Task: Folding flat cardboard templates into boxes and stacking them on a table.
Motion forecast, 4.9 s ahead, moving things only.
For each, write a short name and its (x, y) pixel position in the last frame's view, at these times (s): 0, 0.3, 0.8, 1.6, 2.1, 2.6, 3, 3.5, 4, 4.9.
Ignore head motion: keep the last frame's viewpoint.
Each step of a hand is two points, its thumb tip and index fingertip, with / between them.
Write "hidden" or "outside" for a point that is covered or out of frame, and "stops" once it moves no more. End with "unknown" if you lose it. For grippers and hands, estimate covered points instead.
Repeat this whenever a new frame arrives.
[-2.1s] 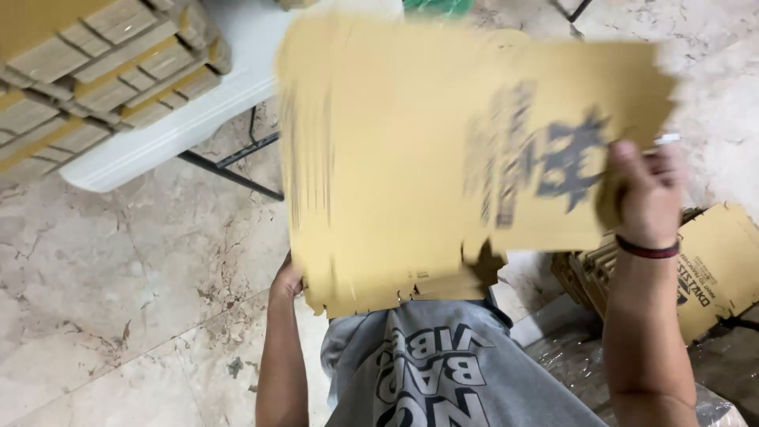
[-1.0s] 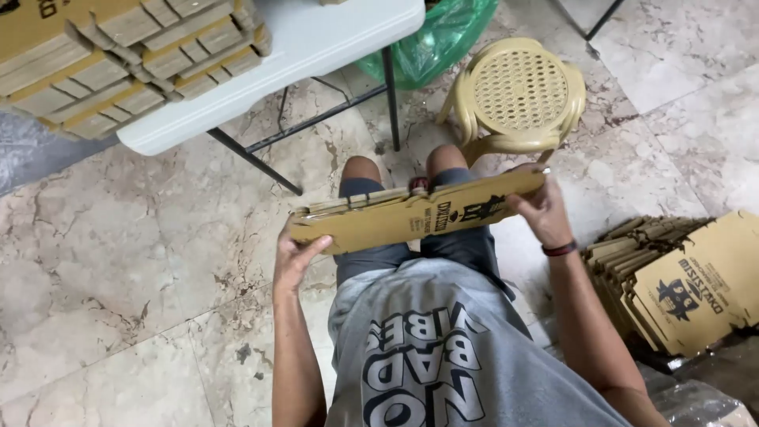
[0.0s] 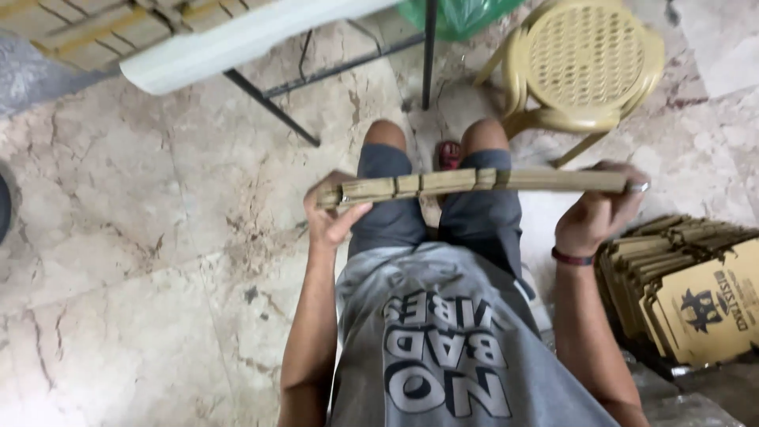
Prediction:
stack of flat printed cardboard templates: (474, 181) (464, 171) (466, 161) (463, 167) (464, 173) (472, 161) (456, 168) (459, 173) (455, 174) (461, 171)
left hand: (369, 200)/(362, 189) (376, 185)/(352, 144) (374, 173)/(362, 149) (383, 178)/(366, 161) (383, 175)/(368, 156) (380, 174)/(367, 156) (384, 177)/(368, 162) (384, 174)/(369, 160) (386, 173)/(369, 157) (380, 175)/(364, 154)
right hand: (592, 193)/(605, 178) (577, 173)/(585, 143) (560, 140)/(609, 82) (359, 151)/(370, 157) (366, 150)/(378, 147) outside (449, 121)/(452, 121) (412, 141)/(420, 147) (405, 148)/(416, 147) (371, 147)/(365, 152)

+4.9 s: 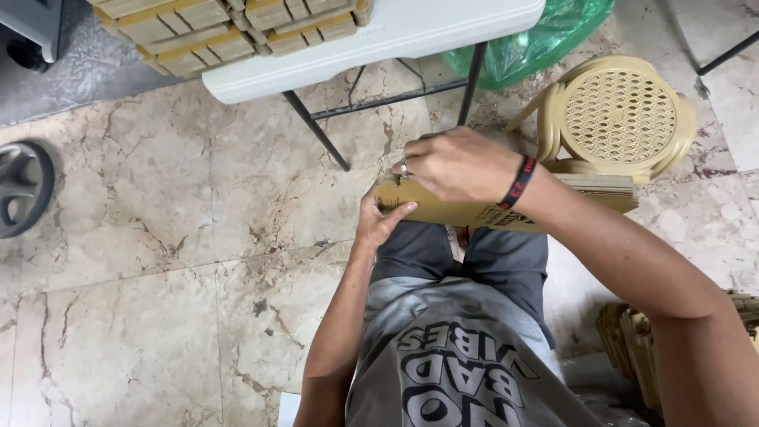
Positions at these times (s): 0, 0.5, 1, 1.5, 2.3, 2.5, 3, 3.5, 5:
stack of flat printed cardboard templates: (498, 208) (491, 208) (491, 210) (497, 199) (481, 203) (463, 203) (458, 209) (456, 208) (468, 207)
left hand: (418, 203)/(404, 182) (414, 202)/(403, 182) (416, 202)/(405, 184) (412, 204)/(401, 191) (418, 202)/(409, 172) (403, 211)/(383, 172) (367, 195)/(372, 189) (369, 196)/(371, 185) (395, 208)/(393, 184)
right hand: (418, 175)/(411, 179) (410, 171)/(412, 177) (413, 168)/(409, 160) (525, 110)/(529, 37) (479, 204)/(470, 129) (474, 198)/(493, 178) (471, 194)/(502, 189) (465, 201)/(493, 190) (508, 223)/(532, 197)

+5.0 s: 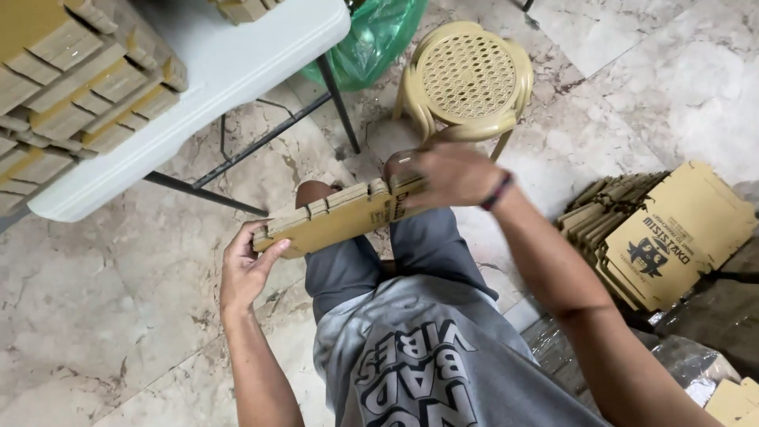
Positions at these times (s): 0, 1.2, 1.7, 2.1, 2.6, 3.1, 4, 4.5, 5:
stack of flat printed cardboard templates: (356, 216) (382, 231) (372, 281) (373, 264) (386, 273) (366, 283) (359, 288) (354, 302) (363, 305)
left hand: (291, 245)/(277, 225) (301, 266)/(261, 269) (278, 300)/(289, 278) (276, 279)/(265, 277) (291, 251)/(254, 229) (298, 229)/(313, 255) (271, 240)/(291, 266) (261, 265)/(283, 290) (258, 275)/(284, 302)
right hand: (394, 216)/(408, 182) (468, 131)/(471, 101) (383, 186)/(372, 216) (369, 220)/(403, 202) (350, 245)/(386, 221) (324, 271)/(349, 246) (413, 287)/(439, 272) (430, 285)/(426, 289) (424, 291)/(437, 298)

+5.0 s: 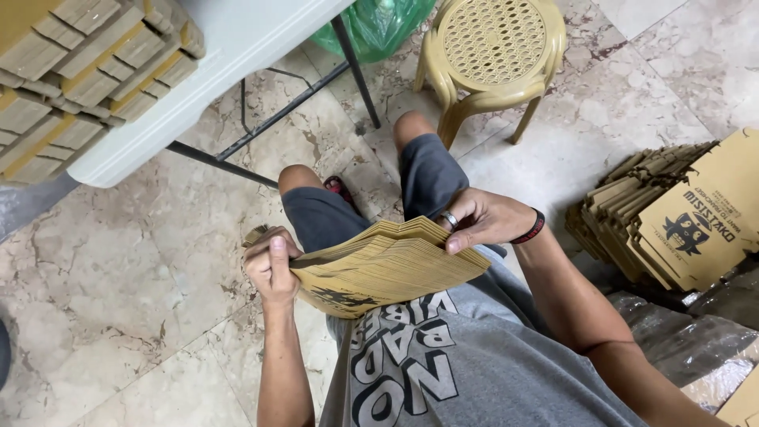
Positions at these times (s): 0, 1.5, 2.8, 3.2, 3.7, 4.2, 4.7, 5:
stack of flat printed cardboard templates: (377, 267) (367, 256) (363, 256) (358, 259) stops
right hand: (437, 253)/(451, 260) (423, 238)/(403, 224) (428, 237)/(403, 212) (421, 245)/(389, 220) (419, 243)/(397, 218) (412, 251)/(390, 220) (413, 240)/(394, 216) (412, 221)/(394, 211)

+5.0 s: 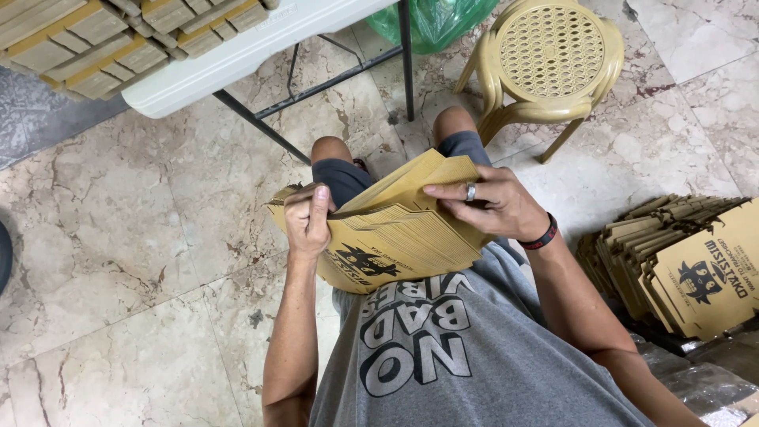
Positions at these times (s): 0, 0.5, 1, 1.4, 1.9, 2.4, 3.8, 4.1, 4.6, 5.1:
right hand: (451, 206)/(436, 192) (444, 229)/(432, 187) (442, 223)/(432, 185) (442, 204)/(416, 187) (432, 229)/(417, 188) (438, 218)/(408, 201) (414, 240)/(401, 202) (414, 233)/(400, 199) (410, 218)/(403, 199) (407, 210)/(388, 206)

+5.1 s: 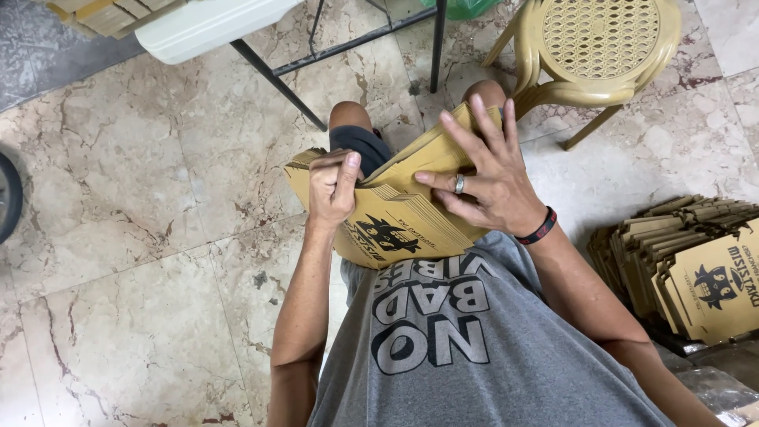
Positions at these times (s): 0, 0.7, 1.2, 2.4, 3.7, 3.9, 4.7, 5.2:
left hand: (351, 153)/(367, 184) (354, 157)/(365, 188) (354, 158)/(365, 190) (353, 177)/(364, 205) (362, 179)/(362, 208) stops
right hand: (432, 187)/(413, 181) (429, 219)/(417, 180) (429, 193)/(412, 183) (430, 230)/(416, 195) (430, 224)/(419, 189) (431, 227)/(419, 188) (428, 223)/(419, 189) (432, 229)/(419, 189)

